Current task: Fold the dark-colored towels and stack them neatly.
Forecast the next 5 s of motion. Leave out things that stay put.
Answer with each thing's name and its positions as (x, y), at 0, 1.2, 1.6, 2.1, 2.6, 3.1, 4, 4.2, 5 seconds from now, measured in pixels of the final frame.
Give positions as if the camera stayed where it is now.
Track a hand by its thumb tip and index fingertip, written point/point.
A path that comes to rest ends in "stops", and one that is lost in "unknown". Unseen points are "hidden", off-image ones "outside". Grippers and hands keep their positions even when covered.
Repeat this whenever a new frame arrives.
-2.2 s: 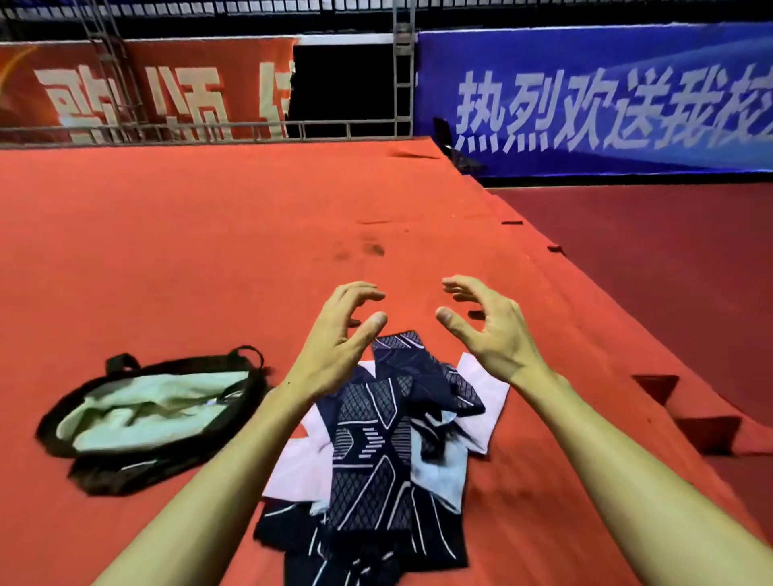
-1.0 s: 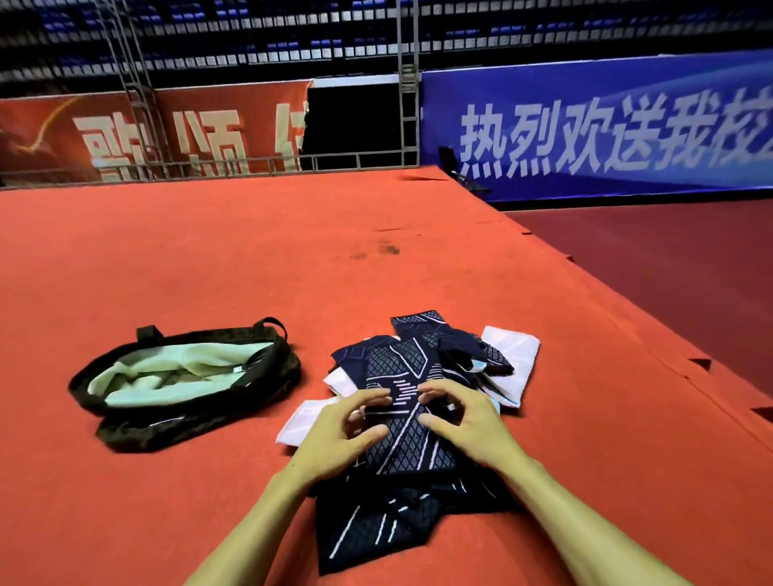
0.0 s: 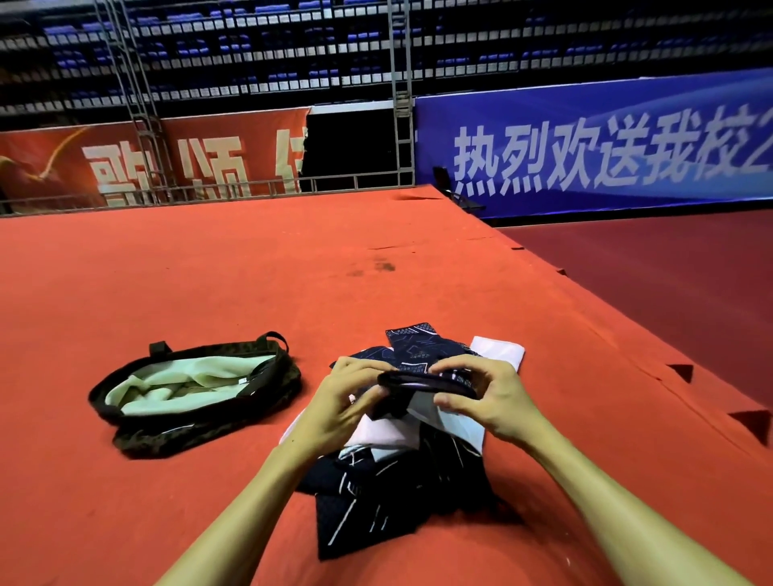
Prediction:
black knit sleeve with grey lattice and white lines: (423, 387) (437, 537) (427, 362) (429, 557) (435, 556) (437, 556) outside outside outside
left hand: (386, 384)/(400, 378) (403, 460)/(404, 474) (390, 347)/(398, 338) outside (380, 464)/(377, 440) (392, 459)/(395, 433) outside outside outside
right hand: (432, 400)/(430, 370) (459, 461)/(461, 449) (466, 344)/(471, 328) outside (448, 460)/(450, 441) (453, 456)/(457, 421) outside outside outside

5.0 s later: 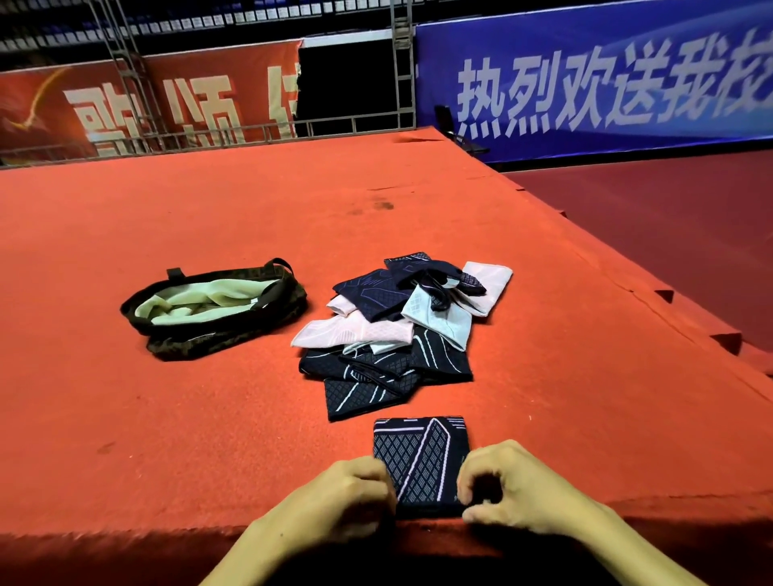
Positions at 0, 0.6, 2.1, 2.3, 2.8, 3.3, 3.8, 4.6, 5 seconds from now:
black knit sleeve with grey lattice and white lines: (422, 465) (425, 471) (422, 445) stops
navy knit sleeve with white tag: (373, 294) (373, 294) (446, 239) (457, 268) (480, 341) (483, 335) (524, 269) (514, 395) (523, 419)
left hand: (387, 506)/(391, 508) (409, 435)/(416, 417) (413, 228)/(421, 216) (429, 213)/(429, 201) (453, 290)/(459, 282) (465, 270)/(468, 268) (491, 230)/(491, 226) (474, 332)/(479, 330) (490, 418)/(491, 410)
right hand: (459, 512)/(463, 497) (428, 442)/(427, 425) (473, 223)/(478, 205) (495, 200)/(504, 180) (513, 287)/(520, 267) (522, 281)/(532, 250) (570, 224)/(584, 190) (540, 337)/(539, 311) (565, 418)/(564, 406)

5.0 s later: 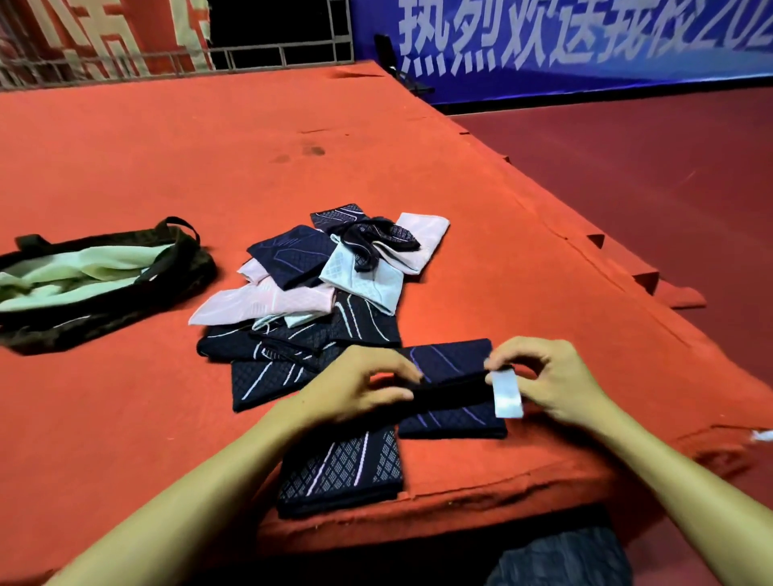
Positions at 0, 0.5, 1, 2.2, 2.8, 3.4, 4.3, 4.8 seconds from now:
navy knit sleeve with white tag: (451, 387) (448, 395) (445, 394) (454, 443) stops
navy knit sleeve with purple lines: (292, 255) (292, 255) (292, 255) (292, 255) (292, 255) (259, 231) (195, 215) (266, 292)
left hand: (413, 393)/(416, 382) (411, 433)/(409, 416) (415, 431)/(416, 413) (424, 420)/(426, 390) (276, 274)/(278, 260) (271, 255)/(283, 256) (187, 157)/(161, 130) (255, 223)/(248, 216)
right hand: (493, 382)/(491, 372) (489, 436)/(489, 431) (464, 448)/(456, 414) (451, 431)/(447, 405) (331, 264)/(327, 251) (306, 261)/(303, 236) (261, 141)/(263, 120) (308, 215)/(313, 207)

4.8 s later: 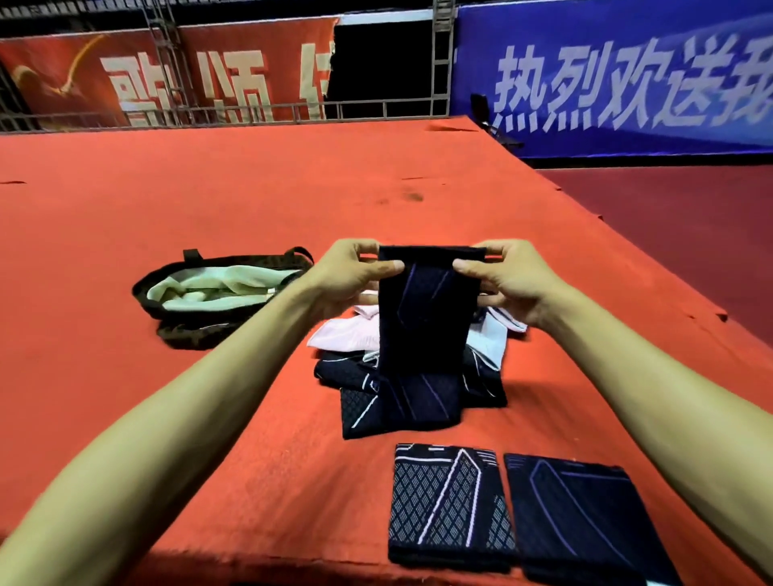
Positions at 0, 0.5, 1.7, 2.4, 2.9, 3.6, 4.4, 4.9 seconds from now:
navy knit sleeve with purple lines: (425, 336) (427, 337) (423, 419) (413, 446) (420, 442) (449, 423) (576, 479) (574, 489)
left hand: (402, 268)/(400, 261) (404, 263)/(400, 259) (388, 337)/(393, 333) (369, 478)/(378, 458) (368, 404)/(378, 396) (415, 406)/(416, 372) (542, 462)/(542, 436) (520, 433)/(520, 421)
right hand: (451, 266)/(459, 261) (459, 264)/(466, 259) (452, 342)/(453, 339) (451, 491)/(448, 474) (452, 411)/(454, 397) (484, 394)/(485, 364) (622, 448)/(622, 435) (611, 431)/(619, 421)

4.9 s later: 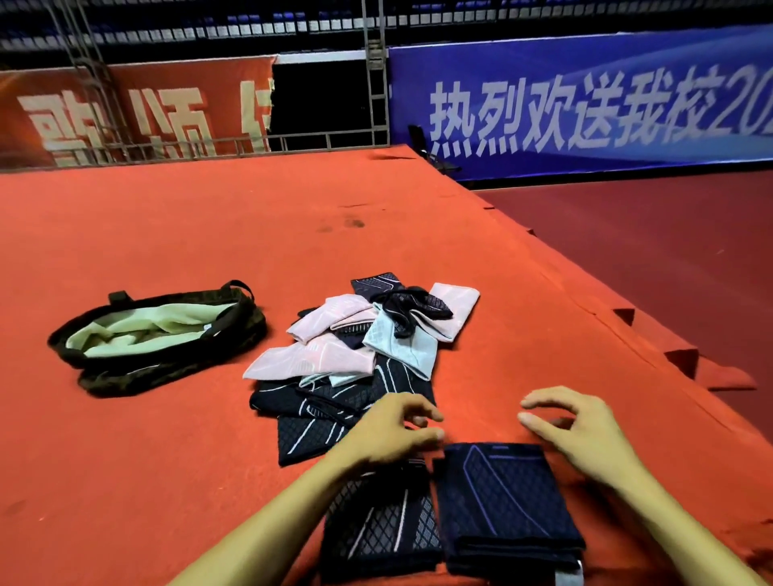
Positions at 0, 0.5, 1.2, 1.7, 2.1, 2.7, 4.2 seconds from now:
black knit sleeve with pink lattice pattern: (377, 285) (377, 285) (383, 286) (392, 282) (387, 322) (381, 340) (364, 429)
left hand: (442, 436)/(441, 425) (372, 289)/(374, 284) (376, 297)/(379, 294) (349, 267)/(353, 267) (337, 285)/(340, 284) (321, 298)/(318, 288) (311, 497)/(325, 489)
right hand: (517, 422)/(520, 413) (425, 293)/(426, 281) (406, 292)/(407, 275) (415, 291)/(409, 269) (399, 247)/(398, 238) (402, 287)/(417, 228) (406, 489)/(407, 473)

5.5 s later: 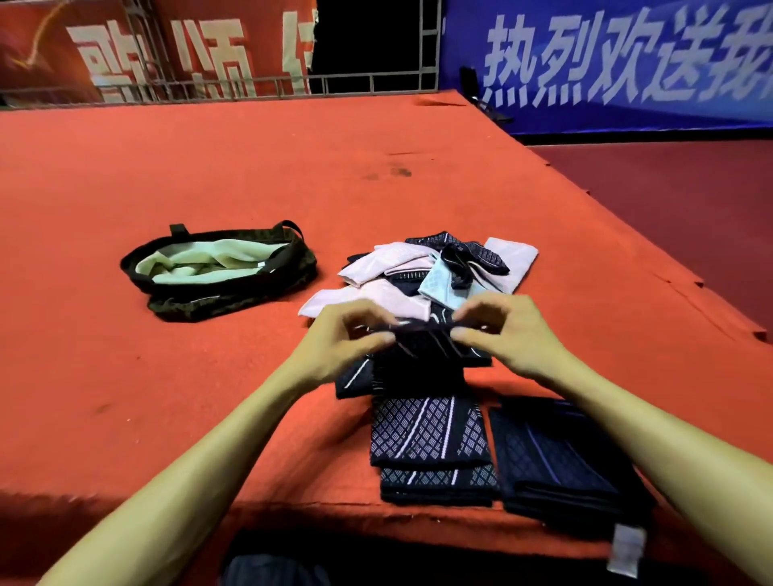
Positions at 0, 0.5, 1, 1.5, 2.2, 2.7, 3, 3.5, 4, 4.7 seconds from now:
black knit sleeve with pink lattice pattern: (428, 381) (423, 421) (429, 416) (439, 445) (434, 425) stops
black knit sleeve with pink lattice pattern: (459, 257) (459, 257) (459, 257) (459, 257) (459, 257) (464, 247) (462, 246) (477, 202) (464, 211) (434, 290)
left hand: (396, 337)/(395, 328) (396, 462)/(401, 449) (398, 385)/(405, 371) (403, 422)/(408, 406) (438, 252)/(439, 252) (466, 257)/(473, 239) (466, 251)/(466, 246) (457, 187)/(455, 168) (423, 158)/(434, 131) (395, 235)/(402, 227)
right hand: (452, 336)/(455, 322) (458, 467)/(462, 453) (443, 391)/(441, 367) (462, 426)/(459, 404) (477, 264)/(483, 255) (481, 256)/(489, 240) (478, 262)/(487, 242) (506, 198)/(509, 181) (493, 153)/(506, 136) (457, 229)/(464, 220)

